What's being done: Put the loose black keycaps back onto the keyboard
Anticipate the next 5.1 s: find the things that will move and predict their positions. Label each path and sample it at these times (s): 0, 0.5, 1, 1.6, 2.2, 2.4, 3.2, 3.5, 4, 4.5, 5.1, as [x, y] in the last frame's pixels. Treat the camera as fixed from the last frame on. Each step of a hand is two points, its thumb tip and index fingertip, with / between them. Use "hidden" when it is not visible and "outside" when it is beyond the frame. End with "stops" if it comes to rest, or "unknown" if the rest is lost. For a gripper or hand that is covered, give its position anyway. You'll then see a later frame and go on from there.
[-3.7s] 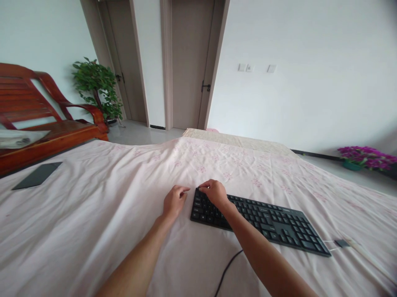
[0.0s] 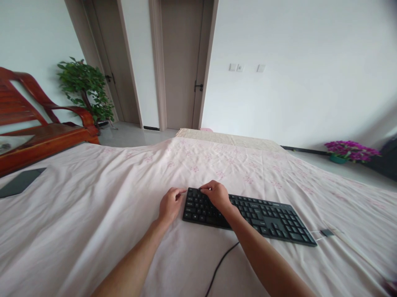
left hand: [181, 195]/[186, 191] [181, 195]/[186, 192] [181, 195]/[187, 193] [183, 196]/[189, 192] [213, 214]/[211, 195] [215, 214]/[213, 196] [221, 225]/[226, 209] [219, 226]/[225, 211] [208, 212]/[206, 199] [203, 208]/[200, 195] [202, 207]/[200, 195]
right hand: [204, 190]/[202, 188] [202, 190]/[199, 191] [203, 195]/[200, 197] [226, 190]/[218, 187] [238, 223]/[235, 204] [238, 223]/[236, 205] [247, 220]/[246, 204] [249, 218]/[246, 204] [254, 218]/[247, 205] stops

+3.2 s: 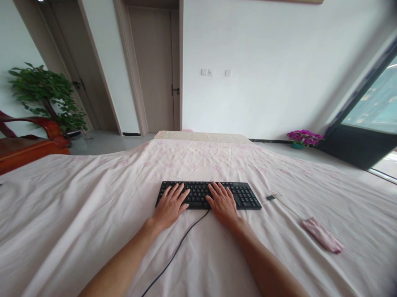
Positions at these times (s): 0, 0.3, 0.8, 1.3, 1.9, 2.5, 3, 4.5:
left hand: [186, 204]/[191, 191] [186, 205]/[190, 193] [177, 196]/[176, 186] [173, 194]/[171, 185] [172, 194]/[171, 184] [171, 194]/[171, 184] [171, 193]/[171, 185] [174, 194]/[174, 186]

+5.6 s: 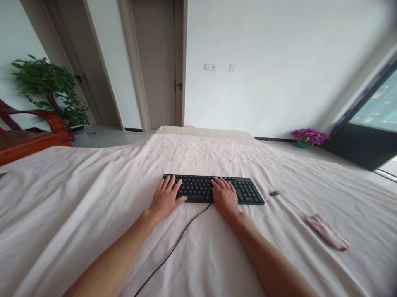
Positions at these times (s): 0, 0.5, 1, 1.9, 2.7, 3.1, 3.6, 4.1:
right hand: [215, 188]/[211, 180] [215, 188]/[211, 181] [215, 188]/[211, 181] [215, 189]/[212, 181] [215, 188]/[211, 181] [212, 188]/[212, 179] [209, 191]/[207, 187] [211, 191]/[207, 190]

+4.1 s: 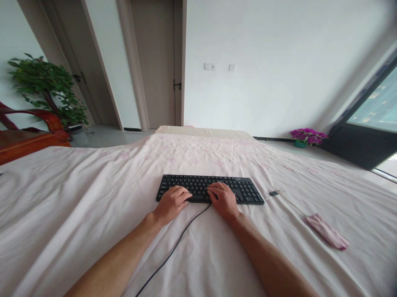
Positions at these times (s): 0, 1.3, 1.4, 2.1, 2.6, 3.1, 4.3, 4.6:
left hand: [188, 202]/[193, 196] [188, 200]/[191, 194] [187, 199]/[190, 192] [168, 184]/[168, 175] [162, 184]/[167, 176] [158, 185]/[164, 176] [157, 186]/[164, 182] [157, 185]/[162, 179]
right hand: [211, 191]/[207, 190] [211, 191]/[207, 190] [211, 190]/[207, 190] [211, 190]/[206, 189] [216, 189]/[213, 186] [245, 182]/[245, 179] [252, 184]/[251, 180] [252, 184]/[251, 180]

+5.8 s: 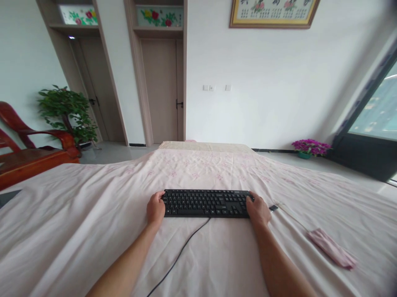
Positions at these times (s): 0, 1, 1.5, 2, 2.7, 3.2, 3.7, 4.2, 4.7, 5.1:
left hand: [158, 200]/[164, 192] [159, 198]/[164, 192] [159, 197]/[164, 191] [160, 194]/[163, 192] [161, 193]/[164, 191] [162, 192]/[164, 190] stops

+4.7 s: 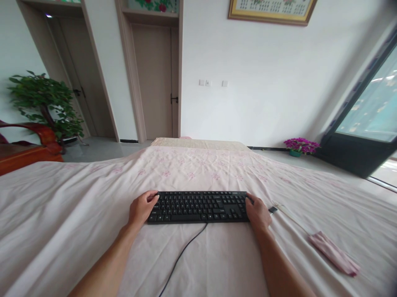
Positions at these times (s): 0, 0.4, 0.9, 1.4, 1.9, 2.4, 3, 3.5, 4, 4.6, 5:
left hand: [157, 197]/[158, 193] [158, 197]/[158, 193] [158, 196]/[158, 193] [155, 196]/[157, 194] [166, 199]/[163, 191] [174, 207]/[166, 190] [181, 215]/[178, 194] unknown

